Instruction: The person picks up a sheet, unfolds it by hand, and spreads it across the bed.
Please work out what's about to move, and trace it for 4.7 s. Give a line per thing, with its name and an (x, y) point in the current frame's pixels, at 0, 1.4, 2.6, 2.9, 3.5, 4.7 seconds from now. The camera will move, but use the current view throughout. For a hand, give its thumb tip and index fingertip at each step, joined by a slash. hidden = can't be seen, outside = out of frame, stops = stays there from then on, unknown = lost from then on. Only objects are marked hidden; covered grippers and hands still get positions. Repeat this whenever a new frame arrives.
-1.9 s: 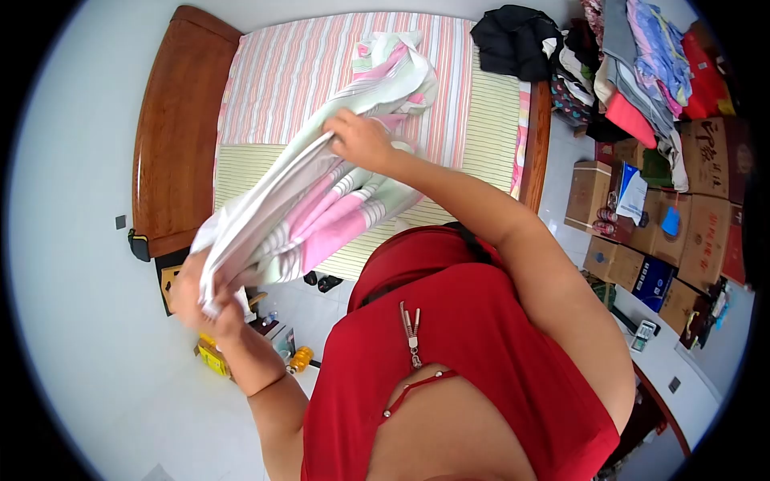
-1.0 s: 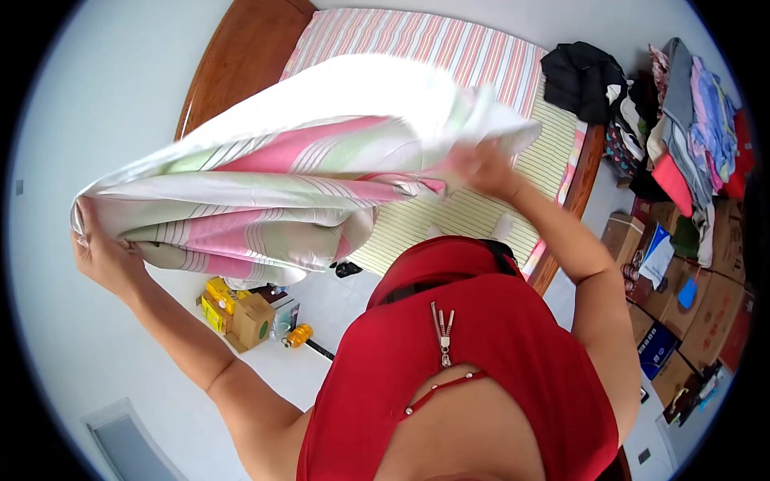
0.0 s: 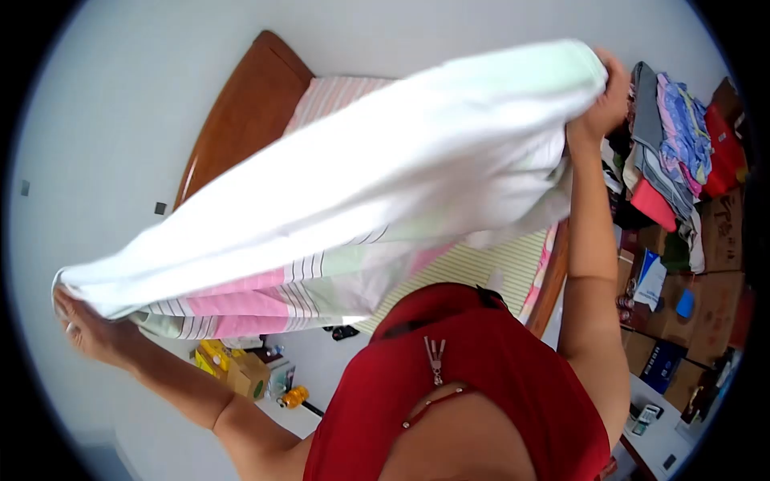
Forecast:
white, pink and green sheet: (361, 204) (342, 231) (352, 201) (340, 207) (390, 222) (370, 232)
left hand: (63, 292)/(68, 276) (115, 148)/(124, 160) (156, 84)/(154, 90) (180, 72)/(179, 77) (71, 221)/(75, 211) (259, 127)/(251, 157)
right hand: (588, 63)/(597, 49) (430, 229)/(431, 216) (469, 259)/(462, 255) (416, 252)/(420, 242) (592, 148)/(592, 127) (392, 235)/(421, 188)

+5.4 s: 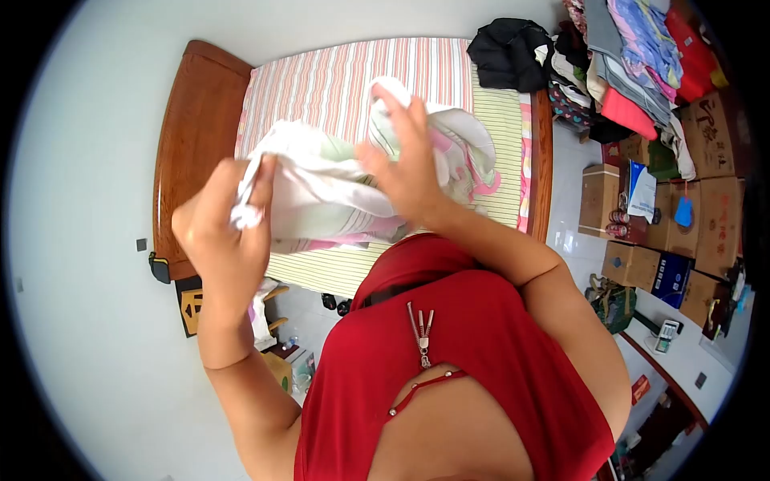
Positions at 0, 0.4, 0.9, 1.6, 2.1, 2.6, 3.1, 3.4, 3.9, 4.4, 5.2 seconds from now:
white, pink and green sheet: (349, 186) (353, 185) (324, 200) (303, 180) (325, 211) (325, 209) (340, 211) (362, 197) (402, 204) (378, 181) (366, 180)
left hand: (270, 160)/(256, 179) (317, 151)/(304, 166) (160, 221)/(178, 228) (76, 305)/(82, 292) (144, 256)/(147, 251) (140, 248)/(146, 244) (178, 252)/(185, 249) (280, 189)/(278, 184) (373, 176)/(368, 179) (285, 166)/(293, 181) (252, 176)/(263, 188)
right hand: (356, 149)/(378, 92) (371, 143)/(367, 98) (399, 132)/(402, 97) (498, 60)/(502, 44) (447, 156)/(431, 144) (452, 136)/(452, 133) (439, 140)/(440, 139) (387, 157)/(384, 154) (378, 172)/(374, 167) (436, 150)/(432, 144) (415, 172)/(411, 162)

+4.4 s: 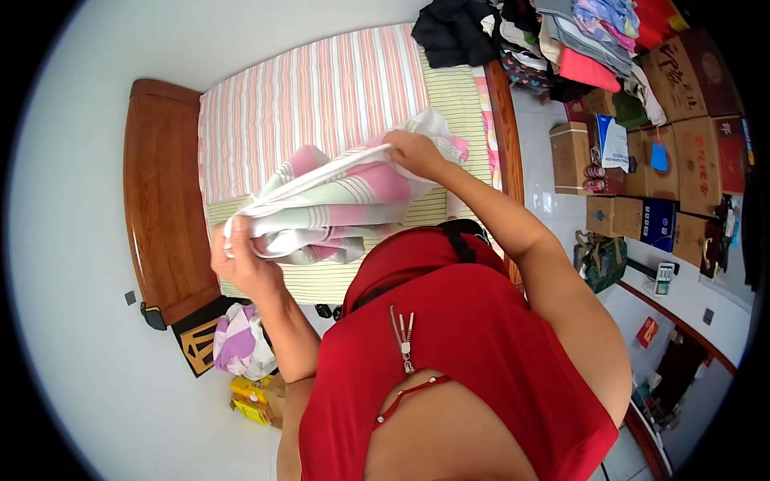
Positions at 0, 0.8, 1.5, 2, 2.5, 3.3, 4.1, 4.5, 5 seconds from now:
white, pink and green sheet: (337, 202) (324, 202) (327, 205) (378, 173) (342, 197) (349, 203) (346, 208) (396, 173) (364, 198)
left hand: (235, 217)/(247, 229) (203, 243)/(218, 250) (181, 249)/(198, 267) (261, 222)/(267, 236) (252, 240)/(258, 253) (220, 241)/(232, 261) (253, 240)/(258, 256) (285, 226)/(288, 244) (292, 227)/(295, 246)
right hand: (393, 151)/(388, 145) (377, 175)/(370, 165) (342, 168)/(335, 148) (285, 219)/(277, 204) (395, 115)/(391, 107) (441, 160)/(443, 143) (333, 181)/(328, 164) (323, 221)/(316, 208) (384, 143)/(381, 139)

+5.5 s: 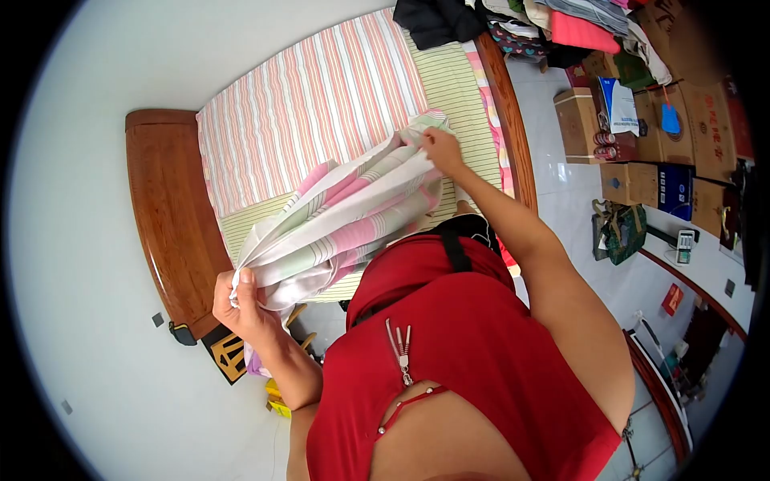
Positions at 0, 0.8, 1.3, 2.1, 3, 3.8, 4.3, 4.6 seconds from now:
white, pink and green sheet: (337, 219) (329, 218) (332, 223) (320, 230) (307, 236) (308, 236) (307, 214) (309, 248)
left hand: (240, 268)/(252, 286) (249, 260)/(256, 276) (244, 280)/(252, 292) (228, 297)/(236, 308) (215, 326)/(224, 333) (227, 287)/(225, 284) (318, 263)/(314, 252) (280, 264)/(286, 271)
right hand: (423, 138)/(422, 136) (365, 182)/(361, 174) (376, 175)/(370, 159) (393, 176)/(395, 174) (385, 106)/(379, 101) (322, 162)/(329, 160) (290, 273)/(293, 265) (326, 237)/(323, 225)

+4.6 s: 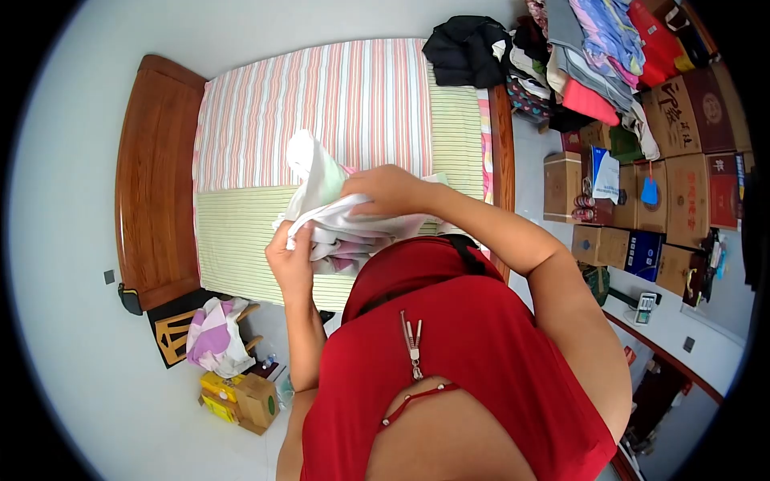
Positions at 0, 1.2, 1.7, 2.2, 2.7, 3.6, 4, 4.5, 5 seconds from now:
white, pink and green sheet: (339, 216) (332, 215) (328, 209) (325, 205) (310, 210) (328, 217) (329, 223) (317, 222) (332, 212)
left hand: (306, 224)/(309, 234) (240, 242)/(243, 243) (196, 244)/(203, 235) (171, 248)/(178, 236) (164, 269)/(172, 257) (155, 253)/(172, 260) (165, 249)/(179, 263) (163, 255)/(172, 259) (164, 262)/(169, 257)
right hand: (358, 210)/(356, 199) (395, 201)/(394, 196) (429, 173)/(428, 168) (421, 180)/(416, 181) (411, 189)/(407, 189) (457, 208)/(453, 211) (465, 240)/(460, 241) (461, 232)/(460, 235) (504, 123)/(500, 122)

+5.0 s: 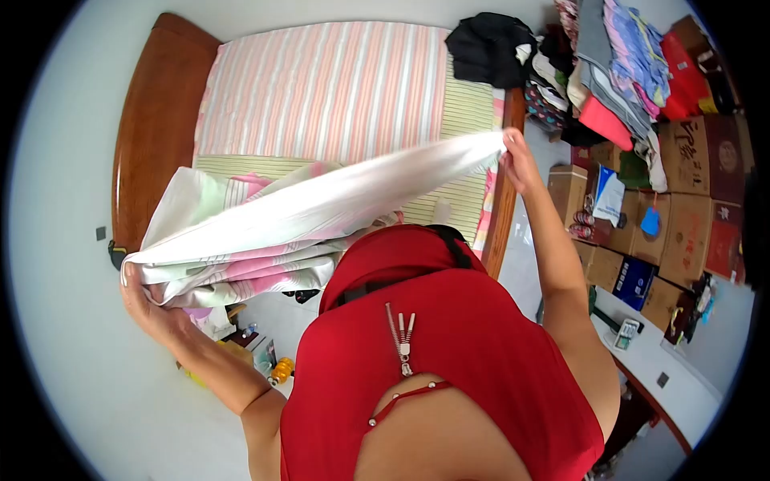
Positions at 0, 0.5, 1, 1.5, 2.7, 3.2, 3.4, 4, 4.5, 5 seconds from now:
white, pink and green sheet: (289, 228) (280, 216) (306, 192) (333, 194) (319, 193) (316, 198) (316, 197) (319, 205) (309, 212) (300, 155)
left hand: (127, 268)/(134, 260) (145, 271)/(150, 263) (163, 232)/(167, 247) (211, 231)/(223, 237) (322, 205)/(317, 191) (327, 211)/(318, 194) (330, 210)/(317, 194) (345, 217)/(333, 193) (345, 220)/(349, 200) (408, 180)/(371, 147)
right hand: (506, 136)/(501, 134) (542, 119)/(538, 113) (638, 37)/(639, 32) (496, 87)/(489, 92) (333, 201)/(338, 204) (326, 205)/(330, 208) (326, 206)/(331, 210) (351, 202)/(350, 199) (339, 172)/(335, 174) unknown

